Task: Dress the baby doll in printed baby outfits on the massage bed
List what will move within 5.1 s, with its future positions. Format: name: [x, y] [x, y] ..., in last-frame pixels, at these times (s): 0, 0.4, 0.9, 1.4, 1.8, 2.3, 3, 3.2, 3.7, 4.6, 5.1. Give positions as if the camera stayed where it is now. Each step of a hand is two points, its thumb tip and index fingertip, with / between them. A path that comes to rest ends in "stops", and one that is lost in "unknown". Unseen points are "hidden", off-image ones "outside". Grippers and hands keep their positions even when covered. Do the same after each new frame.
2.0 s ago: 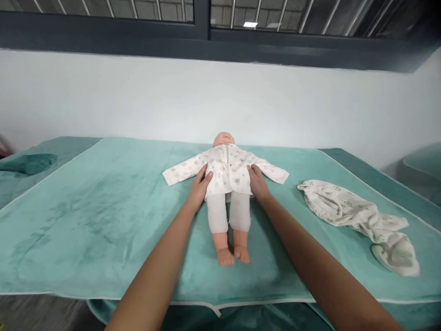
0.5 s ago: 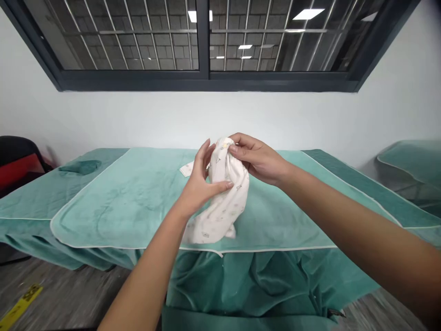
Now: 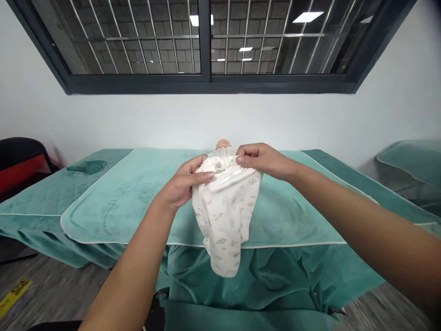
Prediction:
white printed baby pants: [225, 207] [227, 196] [243, 219] [230, 223] [233, 232] [238, 207] [242, 192] [239, 189] [236, 181] [234, 169] [234, 167]
baby doll: [223, 150] [223, 150] [223, 150] [223, 150] [223, 150] [223, 150] [223, 150] [223, 150] [223, 150] [233, 151] [232, 155]
left hand: [214, 175]/[209, 172] [229, 162]/[221, 167] [244, 202]/[245, 195] [229, 209]/[230, 209] [232, 217]/[232, 214] [239, 190]/[239, 191] [247, 173]/[243, 172] [243, 169]/[241, 168] [234, 164]/[235, 167] [225, 161]/[224, 166] [227, 167]/[227, 169]
right hand: [236, 159]/[243, 167] [233, 197]/[231, 194] [246, 162]/[233, 165] [236, 212]/[227, 212] [244, 240]/[234, 240] [244, 199]/[241, 199] [249, 181]/[246, 182] [247, 175]/[245, 176] [246, 172]/[245, 167] [232, 160]/[227, 164] unknown

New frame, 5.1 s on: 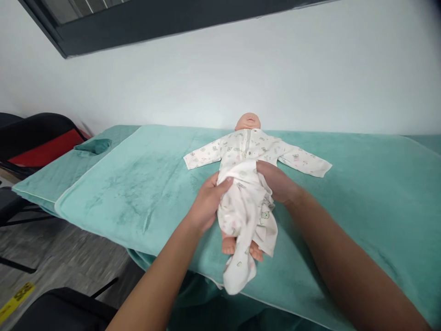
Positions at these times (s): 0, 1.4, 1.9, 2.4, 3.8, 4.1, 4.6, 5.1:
white printed baby pants: [245, 211] [245, 241] [242, 238] [232, 225] [237, 229] [236, 224] stops
left hand: [238, 179]/[240, 179] [222, 251]/[220, 251] [215, 234]/[220, 243] [207, 194]/[209, 198] [216, 215]/[215, 228] [214, 201]/[210, 215] [228, 237]/[228, 229] unknown

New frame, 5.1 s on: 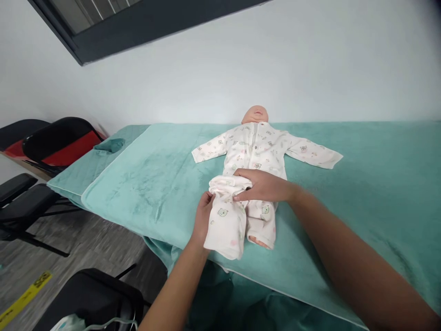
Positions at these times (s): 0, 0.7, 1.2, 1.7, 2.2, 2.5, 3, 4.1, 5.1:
white printed baby pants: [238, 213] [241, 216] [240, 218] [241, 213] [241, 211] [242, 207] [239, 207] [242, 202] [238, 198]
right hand: [233, 198]/[234, 188] [235, 194]/[232, 186] [241, 203]/[239, 196] [245, 196]/[235, 187] [242, 191]/[250, 188] [246, 179]/[249, 180] [244, 184]/[245, 180] [245, 179]/[246, 177] [241, 189]/[235, 173]

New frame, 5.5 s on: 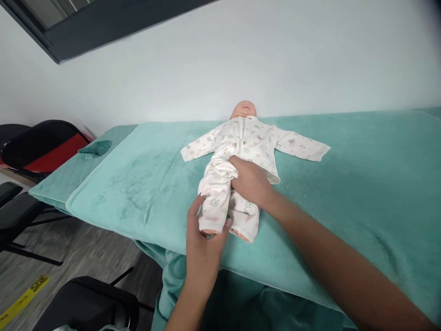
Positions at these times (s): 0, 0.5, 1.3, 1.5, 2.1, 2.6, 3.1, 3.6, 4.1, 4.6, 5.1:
white printed baby pants: [227, 198] [233, 200] [234, 203] [234, 203] [234, 203] [233, 206] [236, 196] [240, 185] [240, 182] [242, 182] [240, 186]
left hand: [225, 219]/[204, 198] [215, 226]/[210, 197] [220, 175]/[228, 163] [225, 166]/[225, 165] [198, 170]/[199, 169] [206, 179]/[206, 184] [210, 164]/[207, 169] [220, 138]/[218, 142] [219, 132]/[214, 137] [215, 143]/[215, 144] [223, 145]/[221, 147]
right hand: [237, 179]/[230, 173] [233, 180]/[230, 173] [242, 156]/[253, 163] [259, 143]/[270, 152] [268, 157]/[271, 159] [255, 190]/[258, 187] [258, 171]/[259, 157] [257, 139]/[261, 138] [249, 125]/[250, 132] [251, 129]/[260, 138] [255, 143]/[258, 145]

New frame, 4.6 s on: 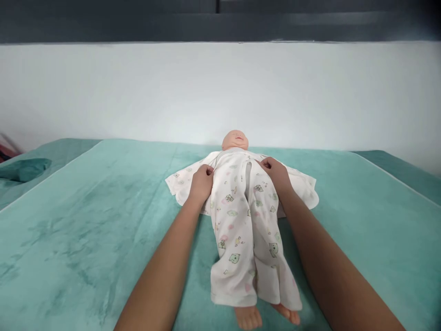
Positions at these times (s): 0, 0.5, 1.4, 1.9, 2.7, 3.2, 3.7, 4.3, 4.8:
white printed baby pants: [248, 221] [249, 227] [250, 230] [251, 230] [250, 228] [250, 227] [251, 224] [250, 219] [248, 221]
left hand: [215, 174]/[215, 175] [227, 179]/[224, 180] [227, 172]/[227, 171] [226, 174]/[227, 168] [217, 169]/[217, 166] [216, 161]/[219, 165] [216, 159]/[219, 166] [220, 161]/[217, 171] [214, 164]/[218, 170]
right hand: [255, 162]/[263, 171] [262, 178]/[263, 179] [262, 180]/[263, 167] [262, 176]/[263, 165] [263, 173]/[257, 169] [262, 169]/[257, 165] [257, 159]/[256, 164] [236, 149]/[237, 153] [239, 149]/[245, 149]

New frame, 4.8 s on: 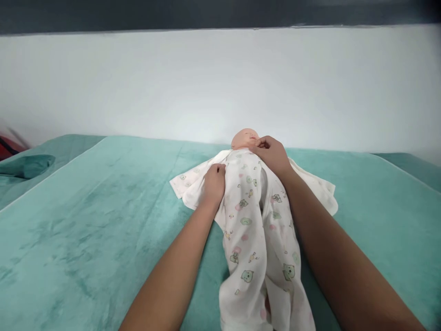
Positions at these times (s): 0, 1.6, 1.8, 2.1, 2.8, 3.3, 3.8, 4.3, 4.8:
white printed baby pants: [259, 230] [262, 234] [259, 235] [259, 231] [255, 220] [260, 244] [273, 272] [269, 240] [279, 258]
baby doll: [253, 190] [256, 194] [253, 192] [253, 192] [254, 194] [262, 218] stops
left hand: [222, 166]/[227, 173] [232, 172]/[233, 170] [235, 169]/[235, 168] [234, 166]/[235, 167] [234, 190]/[234, 179] outside/[245, 330] outside outside outside

